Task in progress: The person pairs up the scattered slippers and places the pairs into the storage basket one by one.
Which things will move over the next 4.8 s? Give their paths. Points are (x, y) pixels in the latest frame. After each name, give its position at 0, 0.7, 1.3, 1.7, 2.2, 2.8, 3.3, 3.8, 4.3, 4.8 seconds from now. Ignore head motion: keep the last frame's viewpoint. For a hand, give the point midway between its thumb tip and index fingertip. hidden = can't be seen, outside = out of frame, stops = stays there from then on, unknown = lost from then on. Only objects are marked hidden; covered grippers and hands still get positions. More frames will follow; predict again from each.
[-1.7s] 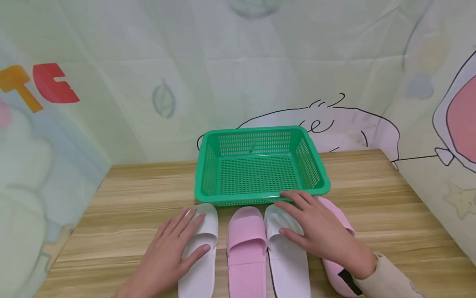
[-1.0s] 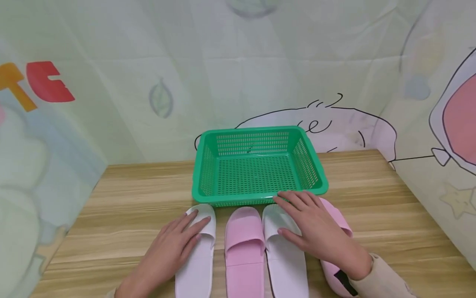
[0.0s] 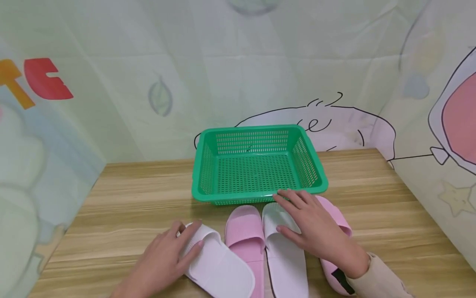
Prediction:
white slipper: (213, 262) (216, 263) (216, 263) (216, 263) (215, 263) (215, 264) (215, 264) (216, 259) (212, 254) (213, 250)
left hand: (195, 231) (196, 235) (198, 257) (197, 256) (196, 255) (198, 256) (198, 258) (198, 254) (196, 249) (195, 247)
right hand: (265, 211) (266, 211) (266, 216) (272, 221) (278, 228) (277, 229) (282, 228) (284, 223) (284, 225) (283, 233)

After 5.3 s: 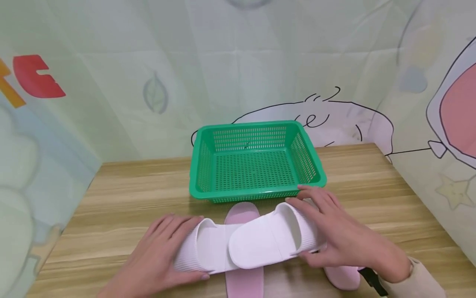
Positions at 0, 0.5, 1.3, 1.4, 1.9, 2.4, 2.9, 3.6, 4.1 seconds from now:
white slipper: (217, 248) (218, 247) (231, 245) (232, 245) (239, 243) (242, 243) (245, 241) (246, 240) (247, 237)
left hand: (199, 245) (211, 243) (225, 239) (226, 238) (234, 238) (238, 239) (243, 236) (246, 236) (242, 230)
right hand: (284, 226) (280, 226) (270, 229) (270, 230) (266, 230) (261, 232) (257, 231) (254, 232) (260, 227)

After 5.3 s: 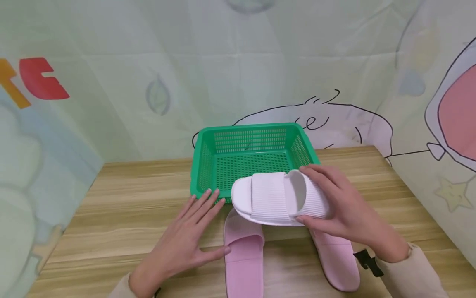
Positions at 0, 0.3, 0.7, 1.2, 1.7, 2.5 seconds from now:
white slipper: (274, 201) (270, 188) (265, 169) (259, 154) (255, 151) (252, 139)
white slipper: (297, 195) (292, 183) (286, 164) (279, 149) (274, 147) (269, 136)
right hand: (289, 193) (283, 186) (279, 170) (272, 157) (266, 151) (259, 135)

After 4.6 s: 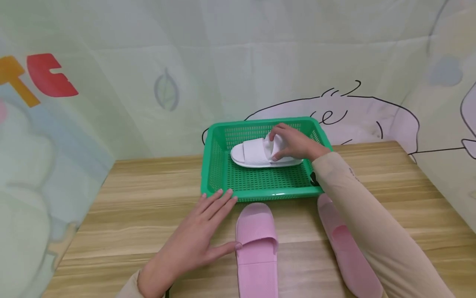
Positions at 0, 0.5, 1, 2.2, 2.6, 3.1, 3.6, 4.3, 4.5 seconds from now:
right hand: (262, 151) (266, 154) (265, 155) (264, 151) (260, 144) (259, 143) (277, 174) (284, 200) (285, 200)

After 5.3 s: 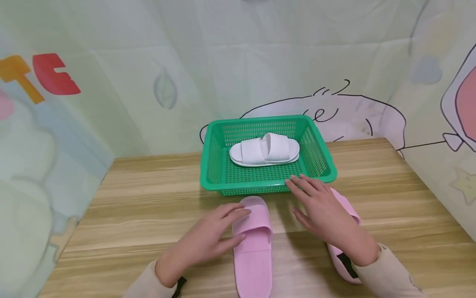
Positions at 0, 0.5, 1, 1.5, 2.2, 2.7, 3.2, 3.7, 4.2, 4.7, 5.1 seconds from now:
pink slipper: (252, 247) (252, 246) (252, 246) (255, 247) (248, 246) (241, 246) (240, 245) (239, 245) (240, 245) (227, 236) (226, 236)
left hand: (238, 223) (251, 229) (241, 226) (238, 230) (230, 236) (226, 240) (230, 240) (230, 239) (229, 241) (218, 233) (218, 234)
right hand: (279, 194) (279, 194) (279, 195) (279, 195) (278, 194) (277, 195) (277, 195) (277, 195) (280, 197) (284, 198) (287, 205)

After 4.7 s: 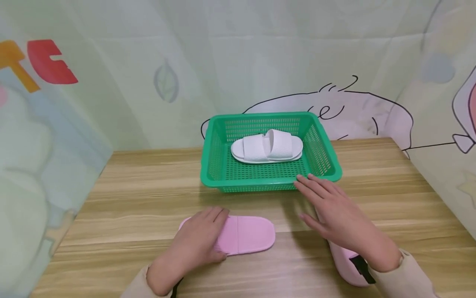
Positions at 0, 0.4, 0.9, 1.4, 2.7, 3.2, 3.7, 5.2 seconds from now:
pink slipper: (228, 235) (227, 235) (227, 235) (227, 235) (227, 235) (227, 234) (227, 234) (236, 203)
pink slipper: (344, 236) (344, 236) (343, 236) (340, 238) (328, 236) (318, 233) (315, 233) (323, 232)
left hand: (218, 231) (218, 233) (218, 234) (218, 234) (218, 228) (215, 231) (215, 231) (220, 199)
right hand: (287, 198) (290, 205) (310, 210) (314, 208) (328, 215) (318, 224) (318, 223) (330, 223)

